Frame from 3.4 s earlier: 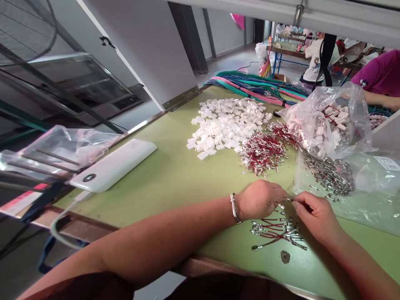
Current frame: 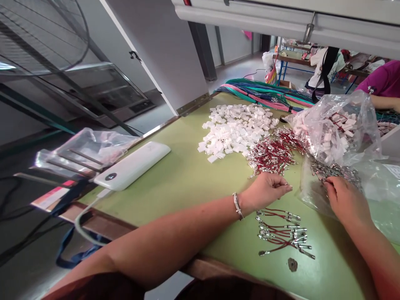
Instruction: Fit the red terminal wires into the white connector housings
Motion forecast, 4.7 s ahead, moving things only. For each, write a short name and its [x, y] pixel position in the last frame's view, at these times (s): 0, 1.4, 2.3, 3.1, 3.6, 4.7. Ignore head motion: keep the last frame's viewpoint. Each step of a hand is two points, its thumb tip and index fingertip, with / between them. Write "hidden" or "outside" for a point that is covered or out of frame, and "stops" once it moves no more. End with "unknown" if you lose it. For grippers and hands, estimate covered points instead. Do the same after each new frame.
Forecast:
red terminal wire: [286, 185] [282, 174] [292, 198] [278, 203] [278, 203] hidden
red terminal wire: hidden hidden hidden hidden [290, 158] [296, 195]
left hand: [292, 188]/[287, 197] [285, 178]/[280, 188] [289, 199]/[285, 205] [290, 161]/[285, 159] [293, 157]/[289, 161] [296, 194]/[295, 202]
right hand: [326, 185]/[324, 185] [325, 182]/[327, 185] [299, 198]/[301, 210] [302, 208]/[299, 215] [341, 191]/[340, 196] [303, 198]/[300, 201]

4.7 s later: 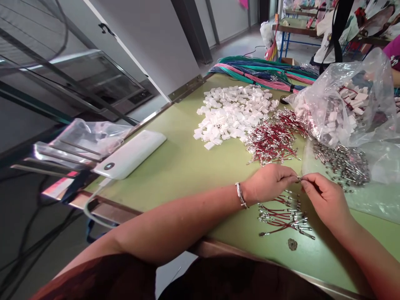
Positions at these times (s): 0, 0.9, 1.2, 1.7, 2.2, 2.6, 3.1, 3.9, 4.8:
red terminal wire: [296, 179] [287, 188] [277, 188] [277, 188] [277, 188] [277, 188] [277, 188] [277, 188] hidden
red terminal wire: hidden hidden hidden hidden hidden [296, 157] [296, 153] [302, 155] [309, 175]
left hand: [296, 178]/[295, 186] [294, 173]/[292, 173] [280, 156]/[285, 158] [278, 153]/[282, 159] [289, 157]/[285, 156] [295, 150]/[290, 157] [292, 149]/[290, 155] [303, 153]/[302, 156] [307, 177]/[309, 181]
right hand: [303, 182]/[300, 186] [301, 193]/[299, 202] [315, 186]/[309, 199] [332, 177]/[329, 186] [341, 172]/[342, 180] [334, 174]/[333, 179] [337, 170]/[335, 172] [352, 166]/[347, 162] [320, 178]/[313, 179]

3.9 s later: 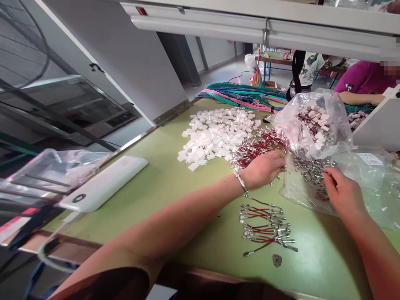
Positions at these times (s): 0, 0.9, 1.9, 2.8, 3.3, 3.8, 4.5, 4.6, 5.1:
red terminal wire: [283, 169] [289, 187] [264, 205] hidden hidden hidden hidden hidden hidden
red terminal wire: hidden hidden [274, 173] [284, 189] [284, 190] [281, 200] [271, 198] [269, 199] [265, 198]
left hand: [283, 167]/[283, 170] [287, 189]/[290, 193] [276, 172]/[273, 175] [285, 191]/[282, 198] [285, 190]/[279, 197] [276, 200]/[274, 206] [265, 197]/[262, 205] [264, 197]/[264, 202] [247, 180]/[248, 151]
right hand: [325, 175]/[322, 172] [298, 189]/[293, 191] [283, 202]/[281, 204] [291, 194]/[287, 198] [292, 194]/[286, 197] [285, 204]/[286, 212] [316, 184]/[311, 185] [317, 184]/[311, 187] [323, 188]/[314, 192]

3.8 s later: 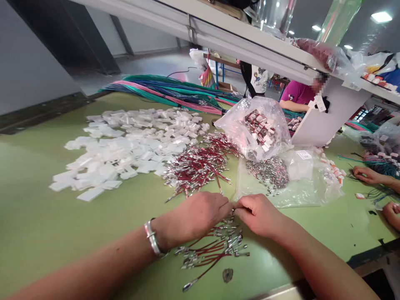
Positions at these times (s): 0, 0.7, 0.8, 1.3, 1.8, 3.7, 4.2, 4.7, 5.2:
red terminal wire: [232, 209] [220, 210] [217, 211] [213, 212] [213, 212] hidden hidden hidden hidden
left hand: [225, 210]/[224, 217] [213, 211]/[209, 221] [211, 211]/[213, 217] [189, 196]/[189, 161] [218, 169]/[220, 160] unknown
right hand: [236, 212]/[237, 220] [264, 184]/[260, 186] [264, 185]/[261, 188] [269, 187]/[263, 192] [264, 193]/[263, 200] unknown

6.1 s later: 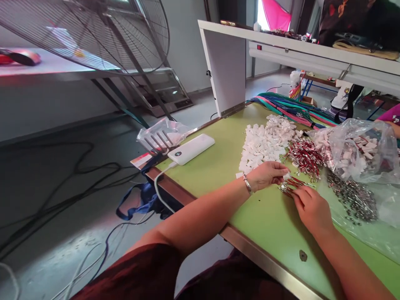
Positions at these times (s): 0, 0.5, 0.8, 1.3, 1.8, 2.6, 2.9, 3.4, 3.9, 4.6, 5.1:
white connector housing: [286, 177] [289, 180] [290, 183] [291, 188] [291, 194] [274, 216] stops
white connector housing: hidden hidden hidden hidden hidden hidden hidden [257, 183] [284, 178] [292, 188] [290, 191]
red terminal wire: hidden [295, 193] [295, 195] [296, 198] [296, 197] [290, 222] stops
red terminal wire: hidden hidden hidden hidden hidden hidden hidden [293, 193] [298, 193] [300, 200] [295, 193]
left hand: [291, 173]/[289, 173] [292, 179]/[294, 178] [293, 182]/[294, 181] [294, 192]/[294, 189] [295, 196]/[294, 194] [246, 185]/[247, 179] [255, 178]/[258, 176] [259, 185]/[261, 184] [283, 178]/[284, 178] [293, 190]/[294, 188] [294, 195]/[291, 192]
right hand: [296, 194]/[293, 195] [297, 195]/[294, 199] [297, 196]/[294, 203] [293, 200]/[296, 209] [293, 198]/[294, 207] [292, 194]/[291, 196] [296, 190]/[295, 193] [298, 194]/[295, 196] [298, 193]/[296, 201] [296, 199]/[300, 206] [292, 194]/[296, 205]

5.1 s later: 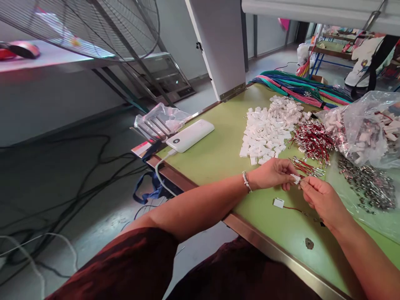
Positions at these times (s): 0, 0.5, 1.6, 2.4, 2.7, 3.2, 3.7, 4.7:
white connector housing: [296, 178] [280, 200] [283, 195] stops
white connector housing: hidden hidden [290, 167] [290, 178] [289, 185] [292, 182] [288, 188] [290, 188]
red terminal wire: [302, 181] [289, 204] [295, 206] stops
red terminal wire: hidden hidden [299, 177] [299, 178] [297, 181] [298, 181] [294, 188] [296, 186]
left hand: [300, 183]/[297, 179] [272, 145]/[270, 148] [295, 168]/[297, 162] [294, 176]/[297, 175] [293, 182]/[292, 182] [298, 179]/[289, 184] [298, 189]/[283, 191] [298, 184]/[287, 189]
right hand: [298, 182]/[302, 192] [290, 196]/[292, 205] [304, 178]/[303, 182] [305, 180]/[303, 184] [300, 184]/[297, 191] [303, 185]/[300, 189] [297, 190]/[296, 196] [299, 187]/[296, 192]

